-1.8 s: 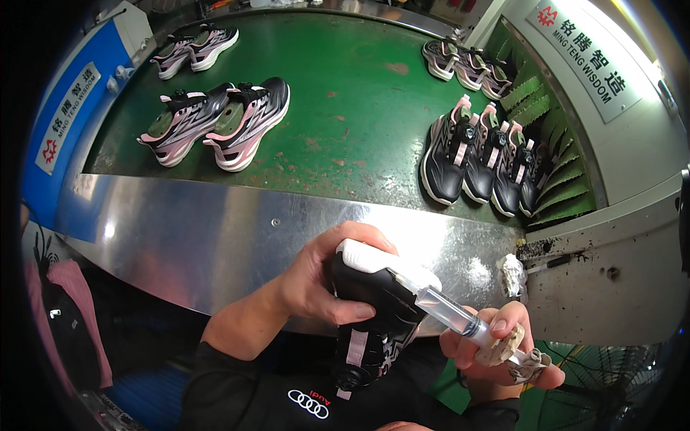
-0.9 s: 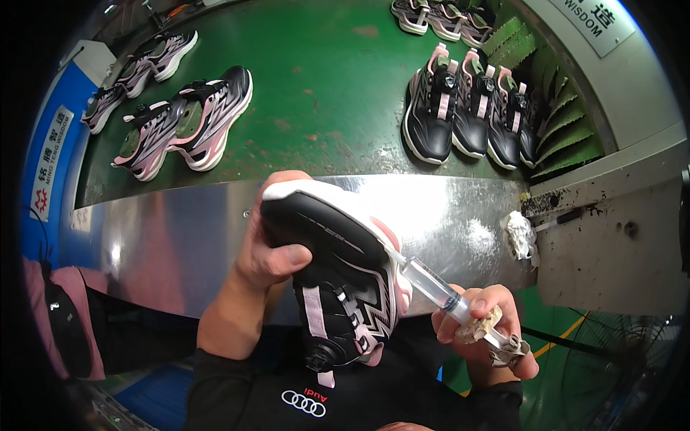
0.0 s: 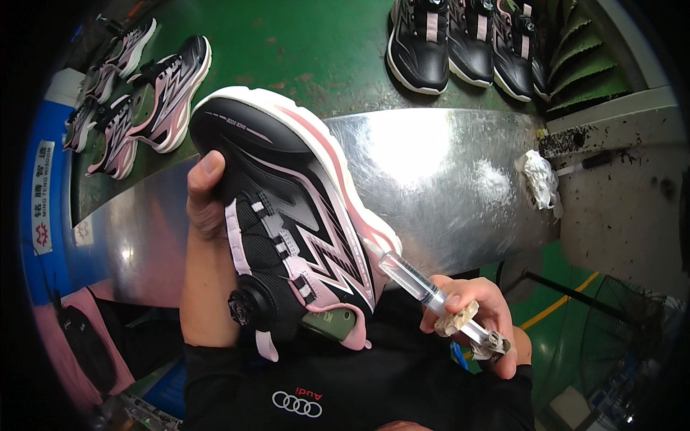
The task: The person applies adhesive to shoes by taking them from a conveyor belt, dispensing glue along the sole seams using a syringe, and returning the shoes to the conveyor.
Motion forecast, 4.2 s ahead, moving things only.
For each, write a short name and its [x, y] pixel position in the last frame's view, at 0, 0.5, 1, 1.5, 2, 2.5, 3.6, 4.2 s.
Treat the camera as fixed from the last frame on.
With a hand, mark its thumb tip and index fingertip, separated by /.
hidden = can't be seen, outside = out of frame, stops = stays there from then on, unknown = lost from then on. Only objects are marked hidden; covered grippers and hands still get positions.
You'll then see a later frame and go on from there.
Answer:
clear glue syringe: [424, 291] [426, 309] [426, 311] [423, 315] [417, 306] [401, 298] [392, 338] [454, 390]
black and pink sneaker: [296, 215] [306, 215] [311, 215] [315, 217] [297, 220] [274, 230] [302, 271] [341, 283]
left hand: [205, 156]/[251, 119] [200, 139]/[242, 118] [205, 132]/[247, 114] [206, 129]/[249, 109] [190, 149]/[221, 139] [176, 205]/[196, 187] [285, 363]/[284, 300] [360, 351]/[385, 325]
right hand: [509, 388]/[445, 304] [503, 394]/[445, 326] [495, 395]/[443, 329] [483, 398]/[440, 333] [467, 388]/[431, 324] [427, 384]/[415, 316] [418, 423]/[399, 354] outside/[460, 415]

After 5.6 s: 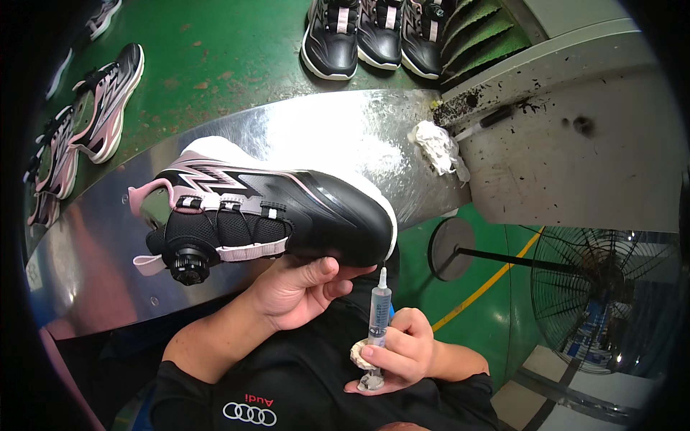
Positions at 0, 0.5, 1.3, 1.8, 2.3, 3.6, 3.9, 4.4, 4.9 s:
clear glue syringe: [378, 321] [410, 306] [344, 191] [331, 182] [330, 179] [379, 217] [308, 245] [246, 272] [230, 259]
black and pink sneaker: [270, 210] [255, 230] [268, 27] [290, 33] stops
black and pink sneaker: [108, 106] [108, 106] [108, 106] [111, 101] [105, 105] [194, 226] [182, 248] [175, 274] [162, 261]
left hand: [323, 261]/[353, 235] [314, 297]/[333, 270] [230, 61]/[236, 65] [112, 145]/[119, 129] [147, 166]/[128, 139] [150, 206]/[152, 125] [161, 252]/[149, 159] [180, 280]/[152, 182] [165, 272]/[142, 176]
right hand: [348, 381]/[362, 346] [361, 374]/[395, 338] [311, 248]/[338, 195] [298, 249]/[327, 190] [294, 253]/[322, 197] [468, 332]/[395, 200] [567, 353]/[359, 273] [550, 398]/[261, 301] [528, 413]/[253, 285]

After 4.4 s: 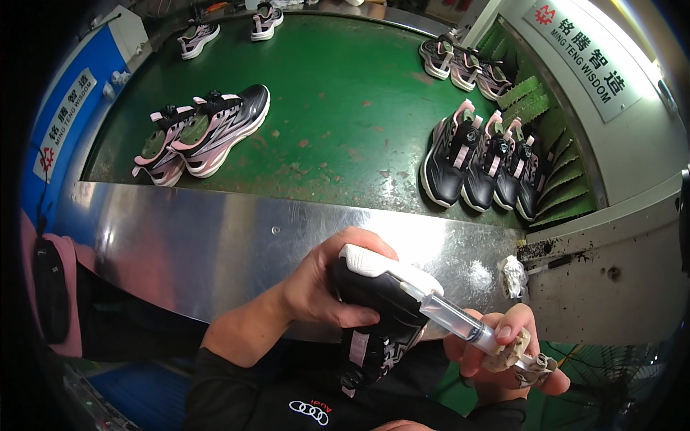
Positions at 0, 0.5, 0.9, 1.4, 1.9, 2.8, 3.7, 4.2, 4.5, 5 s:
clear glue syringe: [468, 328] [459, 321] [459, 318] [441, 320] [434, 340] [424, 360] [411, 342] [401, 347] [401, 354] [414, 386]
black and pink sneaker: [383, 318] [378, 306] [376, 291] [383, 271] [361, 273] [340, 274] [287, 277] [288, 301] [319, 312] [345, 316]
left hand: [370, 321]/[382, 252] [365, 313]/[378, 245] [346, 281]/[356, 212] [343, 234]/[377, 211] [307, 204]/[341, 195] [298, 185]/[326, 183] [225, 233]/[242, 228] [225, 336]/[226, 299] [270, 374]/[269, 326] [315, 389]/[327, 345]
right hand: [566, 387]/[498, 335] [559, 390]/[490, 331] [541, 390]/[483, 325] [508, 391]/[456, 326] [495, 406]/[450, 347] [471, 422]/[438, 371] [429, 410]/[423, 355] [412, 416]/[413, 358] [415, 426]/[412, 365] outside/[422, 395]

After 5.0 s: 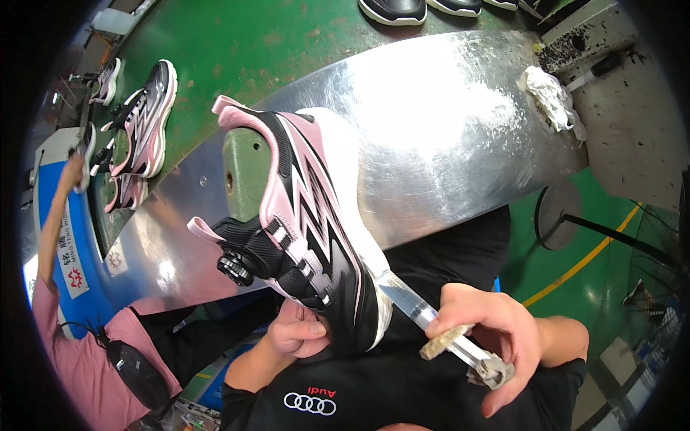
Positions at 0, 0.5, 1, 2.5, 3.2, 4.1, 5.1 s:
clear glue syringe: [418, 311] [497, 349] [517, 328] [484, 212] [471, 155] [471, 175] [313, 212]
black and pink sneaker: [307, 228] [338, 226] [375, 216] [327, 222] outside [170, 44] [170, 44]
black and pink sneaker: [146, 121] [146, 121] [146, 121] [146, 121] [146, 121] [150, 115] [155, 238]
left hand: [319, 329]/[329, 264] [387, 297]/[416, 267] [422, 263]/[440, 234] [283, 266]/[323, 238] [288, 35]/[298, 33] [152, 152]/[144, 145] [129, 189]/[144, 176]
right hand: [473, 419]/[428, 329] outside/[505, 385] outside/[514, 374] [444, 289]/[481, 231] [433, 226]/[468, 162] [436, 224]/[469, 166] [316, 273]/[347, 183]

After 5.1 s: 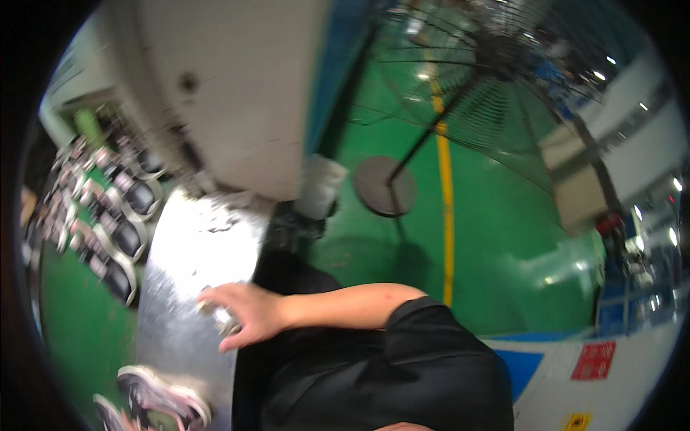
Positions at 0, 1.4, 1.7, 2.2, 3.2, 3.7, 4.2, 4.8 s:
clear glue syringe: [213, 309] [171, 348] [169, 371] [166, 382] [174, 370] [188, 359] [211, 357] [247, 365]
black and pink sneaker: [164, 401] [177, 389] [179, 392] [182, 401] [174, 397] [166, 388] [169, 380] [181, 373]
left hand: [128, 377]/[132, 366] [177, 401]/[143, 365] [183, 398]/[146, 368] [187, 404]/[146, 374] [173, 400]/[141, 368] [155, 395]/[133, 359] [142, 386]/[135, 353] [134, 382]/[135, 358]
right hand: [240, 339]/[217, 286] [186, 357]/[166, 347] [185, 384]/[152, 377] [174, 401]/[151, 384] [217, 397]/[170, 375] [249, 388]/[187, 365] [274, 378]/[211, 360] [314, 385]/[247, 370]

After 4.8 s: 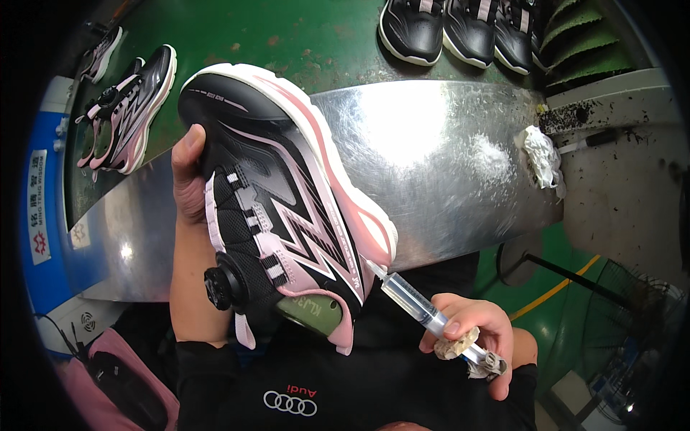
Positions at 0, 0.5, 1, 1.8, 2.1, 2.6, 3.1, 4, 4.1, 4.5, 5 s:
clear glue syringe: [423, 309] [425, 308] [418, 287] [391, 289] [387, 300] [412, 343] [466, 376] [484, 355] [481, 351] [470, 342] [466, 337]
black and pink sneaker: [289, 203] [288, 206] [263, 215] [248, 247] [272, 252] [296, 247] [339, 248] [386, 238] [387, 234] [384, 219] [388, 213]
left hand: [182, 130]/[228, 104] [195, 113]/[238, 95] [177, 151]/[205, 138] [185, 299]/[191, 263] [234, 335]/[233, 282] [299, 352]/[316, 291] [367, 332]/[395, 305] [432, 290]/[449, 266] [433, 288]/[453, 265] [436, 281]/[467, 254] [444, 278]/[470, 252]
right hand: [498, 404]/[440, 330] [488, 395]/[442, 327] [470, 379]/[429, 304] [425, 383]/[403, 308] [419, 396]/[400, 320] [450, 430]/[421, 360] outside/[472, 410] [449, 430]/[469, 389] [442, 417]/[464, 382] [429, 392]/[447, 371] [428, 383]/[445, 363]

